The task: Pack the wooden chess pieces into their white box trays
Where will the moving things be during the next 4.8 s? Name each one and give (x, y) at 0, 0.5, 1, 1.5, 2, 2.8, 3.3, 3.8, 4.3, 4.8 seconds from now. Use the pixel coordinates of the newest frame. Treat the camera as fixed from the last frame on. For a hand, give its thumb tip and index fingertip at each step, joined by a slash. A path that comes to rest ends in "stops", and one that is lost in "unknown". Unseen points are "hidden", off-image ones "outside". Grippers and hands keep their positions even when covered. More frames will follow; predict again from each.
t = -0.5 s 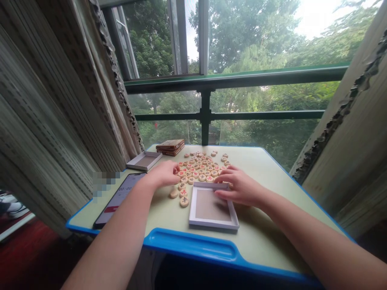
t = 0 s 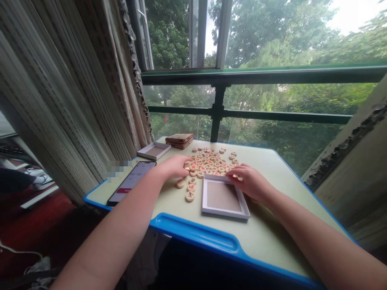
left hand: (185, 172)/(193, 163) (183, 167)/(186, 168) (180, 167)/(187, 169) (189, 169)/(191, 166) (190, 163)/(190, 167) (186, 162)/(189, 160) (183, 161)/(189, 161) (180, 161)/(182, 157) (181, 168)/(183, 164) (180, 161)/(187, 158)
right hand: (230, 176)/(225, 178) (230, 178)/(226, 180) (230, 178)/(226, 181) (229, 179)/(225, 182) (227, 180)/(224, 183) (221, 182)/(219, 186) stops

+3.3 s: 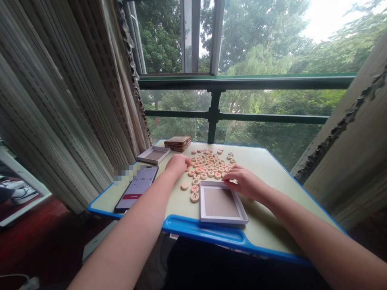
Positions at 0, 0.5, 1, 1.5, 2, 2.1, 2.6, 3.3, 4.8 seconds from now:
round wooden chess piece with red character: hidden hidden hidden hidden hidden hidden hidden (202, 168) (218, 187)
left hand: (184, 163)/(190, 163) (182, 163)/(183, 160) (183, 170)/(185, 167) (181, 164)/(188, 160) (188, 163)/(188, 163) (188, 163)/(187, 164) (186, 161)/(187, 161) (204, 173)/(201, 170) (212, 182)/(212, 186)
right hand: (224, 181)/(222, 184) (225, 181)/(222, 184) (225, 181)/(223, 184) (224, 180)/(222, 184) (224, 181)/(222, 185) (224, 182)/(222, 185) (226, 182)/(224, 186) (228, 181)/(226, 185) (220, 190)/(217, 193)

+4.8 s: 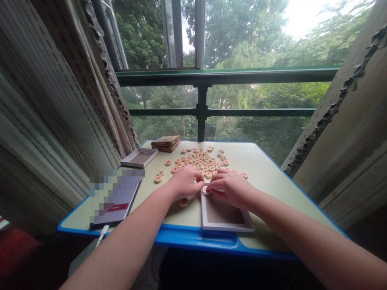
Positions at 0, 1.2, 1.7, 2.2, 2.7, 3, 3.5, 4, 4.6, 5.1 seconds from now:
left hand: (203, 182)/(203, 186) (204, 181)/(204, 185) (195, 168)/(198, 171) (175, 170)/(184, 164) (177, 166)/(184, 155) (175, 166)/(178, 153) (166, 169)/(173, 162) (171, 170)/(176, 159) (171, 176)/(169, 167) (173, 175)/(177, 166)
right hand: (211, 190)/(208, 194) (209, 189)/(205, 190) (214, 180)/(212, 183) (215, 183)/(214, 185) (220, 178)/(215, 180) (219, 180)/(212, 182) (217, 180)/(210, 183) stops

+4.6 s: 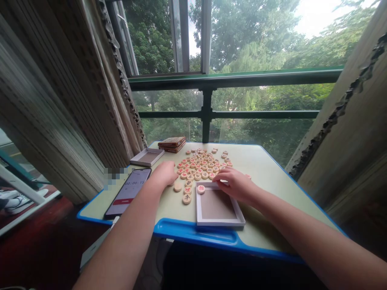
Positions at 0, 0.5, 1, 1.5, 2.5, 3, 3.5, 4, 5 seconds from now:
left hand: (176, 175)/(175, 167) (178, 174)/(182, 166) (181, 184)/(180, 175) (186, 182)/(188, 178) (195, 169)/(200, 164) (198, 171)/(202, 171) (197, 171)/(201, 171) (198, 171)/(201, 171) (200, 168)/(201, 169)
right hand: (218, 181)/(213, 184) (218, 181)/(213, 183) (219, 182)/(213, 184) (219, 182)/(213, 183) (220, 178)/(214, 181) (237, 170)/(230, 168) (242, 171)/(236, 168) (242, 170)/(236, 168) (226, 169)/(225, 167)

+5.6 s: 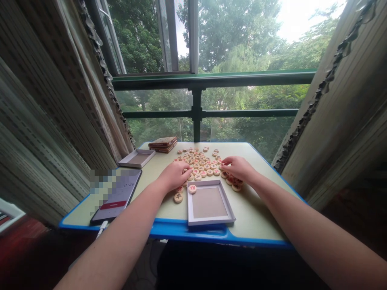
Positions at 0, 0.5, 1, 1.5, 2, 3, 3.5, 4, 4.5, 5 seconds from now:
round wooden chess piece with red character: hidden hidden hidden hidden (230, 175) (204, 184) (198, 197) (195, 198) stops
left hand: (191, 169)/(191, 174) (184, 164)/(183, 160) (175, 157)/(177, 158) (175, 154)/(177, 157) (186, 157)/(186, 163) (193, 162)/(192, 168) (191, 167)/(189, 176) (186, 162)/(184, 173) stops
right hand: (221, 166)/(221, 164) (234, 168)/(232, 169) (232, 171)/(227, 168) (231, 173)/(228, 170) (231, 174)/(231, 170) (206, 187)/(203, 185) (202, 198)/(200, 199) (198, 199)/(196, 200) (196, 198)/(196, 200) (195, 198)/(195, 196)

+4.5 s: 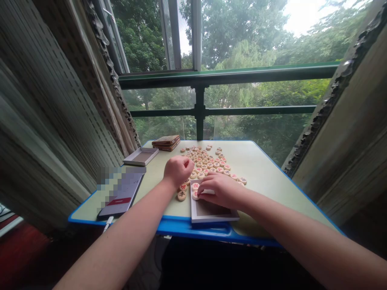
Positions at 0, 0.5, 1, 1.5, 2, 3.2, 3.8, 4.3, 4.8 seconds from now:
left hand: (190, 160)/(187, 170) (191, 160)/(188, 170) (182, 156)/(183, 166) (183, 157)/(184, 166) (189, 162)/(193, 162) (195, 165)/(200, 170) (198, 165)/(200, 171) (200, 162)/(197, 174) (199, 162)/(199, 173)
right hand: (199, 196)/(199, 197) (198, 196)/(198, 194) (197, 196)/(200, 195) (197, 196)/(199, 193) (216, 166)/(213, 168) (223, 163)/(222, 164) stops

